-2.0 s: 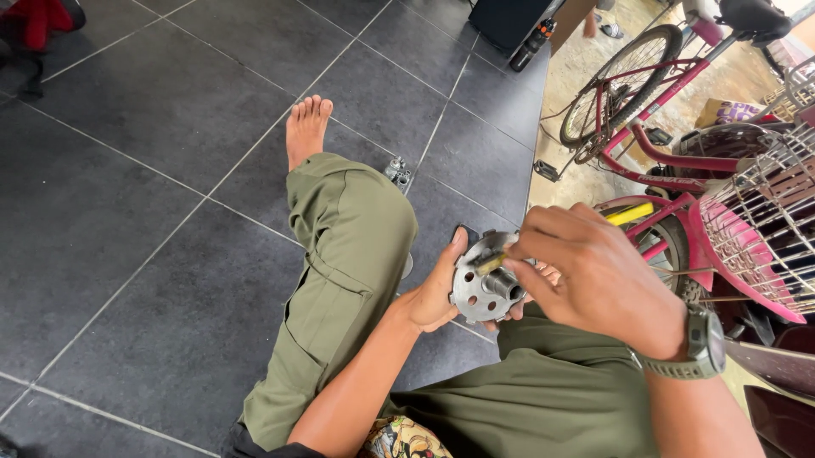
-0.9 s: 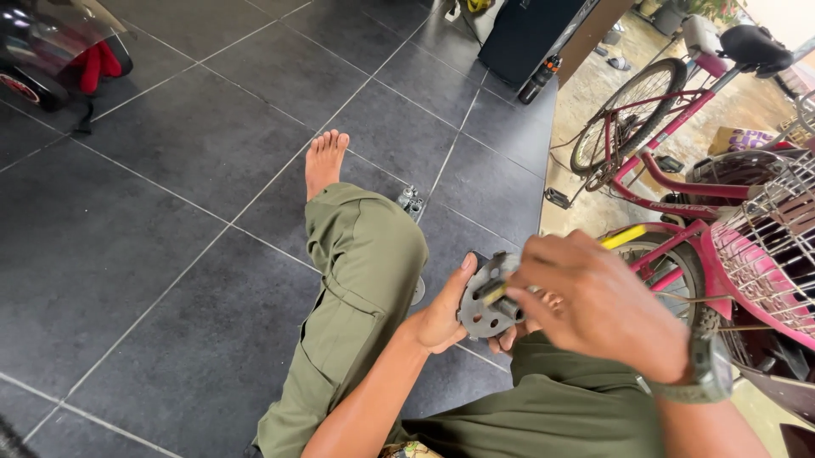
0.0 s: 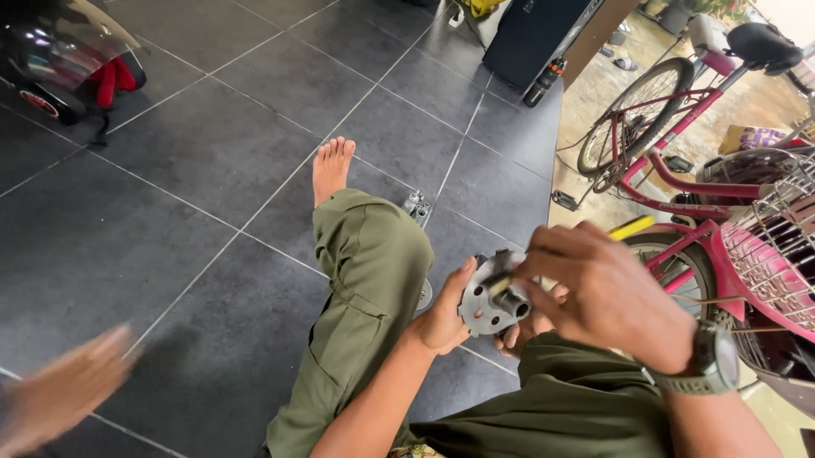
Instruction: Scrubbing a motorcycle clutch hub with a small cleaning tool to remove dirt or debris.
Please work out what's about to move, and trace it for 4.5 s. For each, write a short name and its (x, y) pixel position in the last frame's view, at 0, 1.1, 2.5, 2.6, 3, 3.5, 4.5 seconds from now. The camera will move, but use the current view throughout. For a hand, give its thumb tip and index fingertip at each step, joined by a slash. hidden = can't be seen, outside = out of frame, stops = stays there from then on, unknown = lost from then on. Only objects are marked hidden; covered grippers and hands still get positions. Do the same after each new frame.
small yellow-handled brush: (502, 285) (486, 301) (511, 276) (489, 300) (491, 304) (493, 303) (482, 316)
left hand: (469, 259)/(524, 277) (474, 260)/(516, 277) (474, 257)/(528, 261) (475, 258)/(515, 277) (477, 261)/(520, 275) (478, 260)/(521, 280) (478, 259)/(513, 297)
right hand: (518, 288)/(517, 287) (506, 301)/(511, 299) (532, 279)/(535, 278) (506, 295)/(515, 302) (507, 298)/(514, 302) (510, 297)/(519, 301) (503, 314)/(512, 313)

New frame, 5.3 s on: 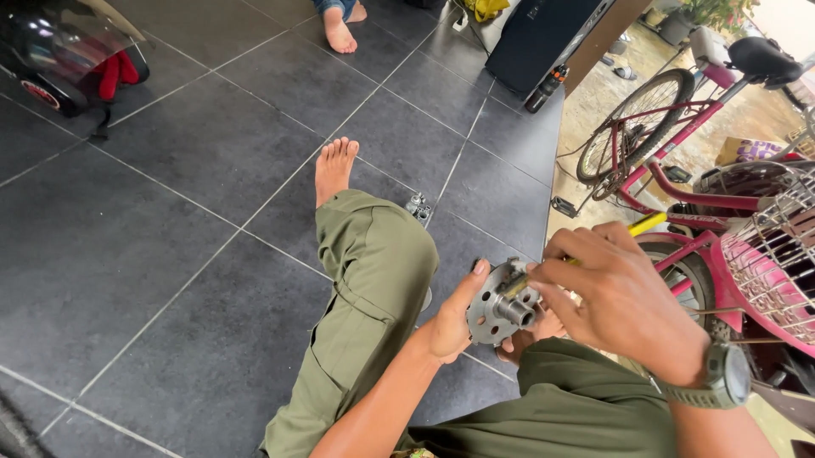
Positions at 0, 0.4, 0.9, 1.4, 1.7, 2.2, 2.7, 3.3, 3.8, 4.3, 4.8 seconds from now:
silver metal clutch hub: (502, 303) (489, 306) (500, 311) (499, 309) (498, 313) (490, 318) (502, 311) (503, 310) (500, 310) (505, 305) (502, 297)
small yellow-handled brush: (518, 284) (487, 322) (508, 297) (511, 301) (508, 303) (488, 325) (513, 290) (520, 284) (507, 302) (514, 297) (530, 272)
left hand: (482, 263)/(532, 278) (484, 264)/(519, 294) (481, 269)/(533, 283) (484, 272)/(524, 296) (481, 274)/(526, 295) (486, 275)/(512, 313) (480, 273)/(527, 300) (477, 273)/(533, 285) (480, 273)/(530, 277) (482, 274)/(534, 276) (464, 270)/(520, 273)
right hand: (531, 291)/(530, 291) (508, 320)/(515, 318) (524, 296)/(525, 295) (529, 302)/(527, 288) (526, 299)/(526, 295) (514, 324)/(509, 314) (539, 293)/(531, 287) (544, 290)/(539, 287) (521, 300)/(521, 298) (527, 296)/(531, 296) (553, 278)/(547, 270)

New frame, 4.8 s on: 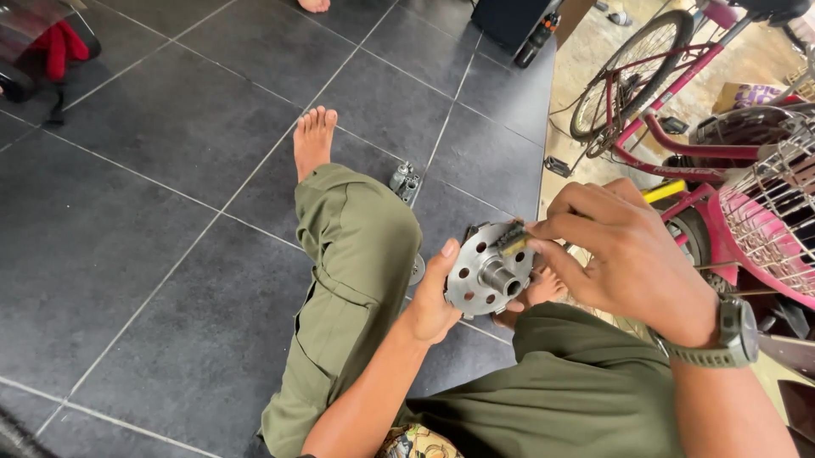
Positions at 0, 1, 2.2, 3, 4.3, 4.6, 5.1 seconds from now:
small yellow-handled brush: (517, 243) (498, 264) (497, 251) (497, 263) (499, 259) (508, 244) (499, 253)
right hand: (542, 248)/(535, 241) (520, 269)/(513, 260) (522, 255)/(518, 251) (521, 269)/(521, 265) (521, 266)/(527, 262) (529, 252)/(535, 250) (521, 260)/(523, 256)

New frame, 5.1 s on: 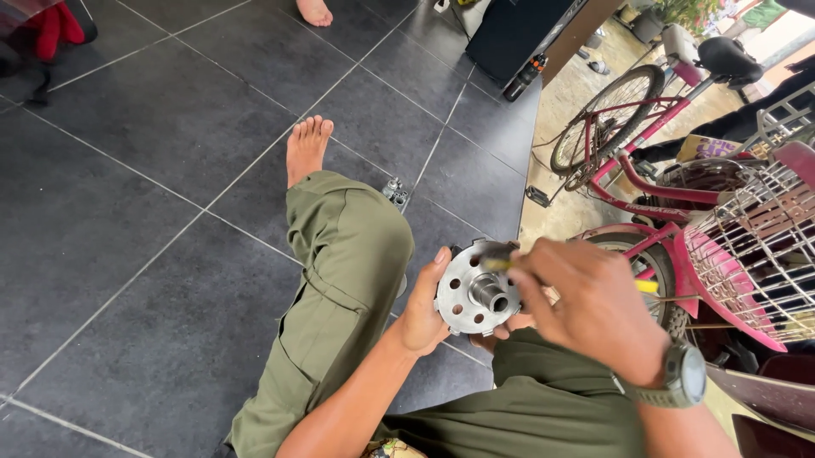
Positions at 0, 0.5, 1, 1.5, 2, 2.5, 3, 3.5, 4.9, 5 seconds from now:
small yellow-handled brush: (499, 265) (494, 267) (492, 271) (493, 271) (489, 268) (498, 257) (511, 251) (504, 261) (515, 255) (515, 256)
right hand: (520, 273)/(523, 270) (514, 277)/(518, 271) (511, 281)/(515, 273) (511, 285)/(513, 273) (509, 279)/(511, 270) (516, 266)/(520, 263) (529, 264)/(533, 258) (525, 274)/(526, 264) (537, 271)/(541, 269) (536, 274)/(541, 272)

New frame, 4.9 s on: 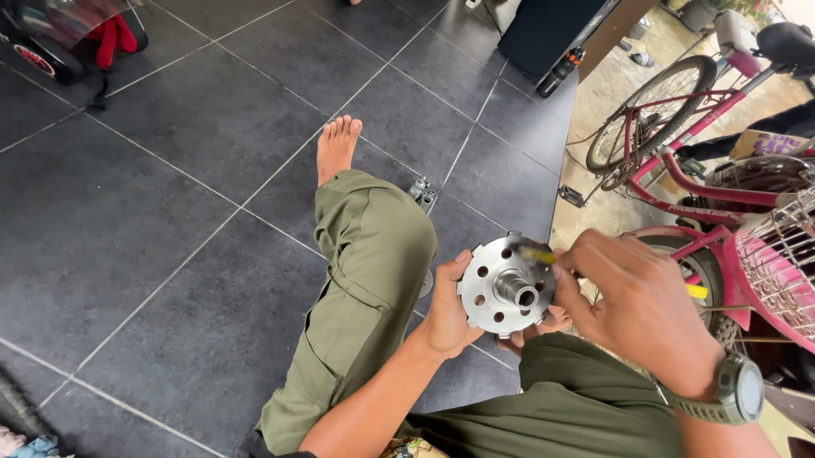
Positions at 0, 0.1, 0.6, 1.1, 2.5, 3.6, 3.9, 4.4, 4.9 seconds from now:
small yellow-handled brush: (542, 256) (543, 256) (545, 255) (550, 254) (549, 260) (529, 267) (529, 265) (524, 270) (543, 266)
right hand: (565, 273)/(570, 271) (564, 275)/(569, 273) (567, 274)/(574, 273) (571, 271)/(578, 268) (573, 280)/(574, 273) (552, 286)/(553, 276) (553, 277)/(554, 273) (546, 280)/(543, 271) (572, 276)/(565, 271)

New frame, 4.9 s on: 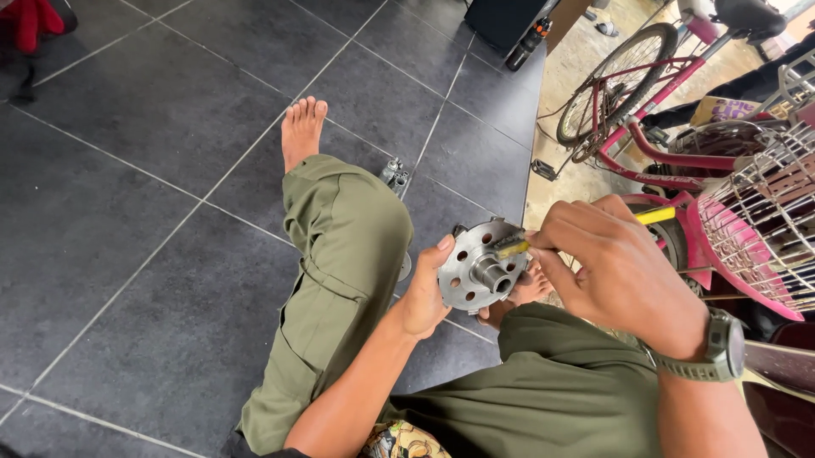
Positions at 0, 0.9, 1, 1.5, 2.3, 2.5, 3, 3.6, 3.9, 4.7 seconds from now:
small yellow-handled brush: (516, 248) (513, 260) (508, 259) (515, 250) (516, 245) (499, 257) (517, 248) (515, 252) (513, 255) (504, 268)
left hand: (446, 239)/(498, 251) (457, 249)/(503, 270) (458, 245)/(503, 240) (458, 246)/(528, 251) (448, 239)/(512, 242) (452, 241)/(509, 242) (458, 249)/(508, 227) (462, 252)/(508, 230) (467, 254)/(508, 231) (474, 260)/(509, 225)
right hand: (545, 256)/(537, 252) (540, 268)/(535, 269) (533, 269)/(530, 270) (534, 265)/(528, 261) (542, 253)/(532, 246) (527, 262)/(517, 253) (544, 255)/(534, 244) (539, 254)/(533, 248) (538, 256)/(525, 246) (528, 269)/(512, 257)

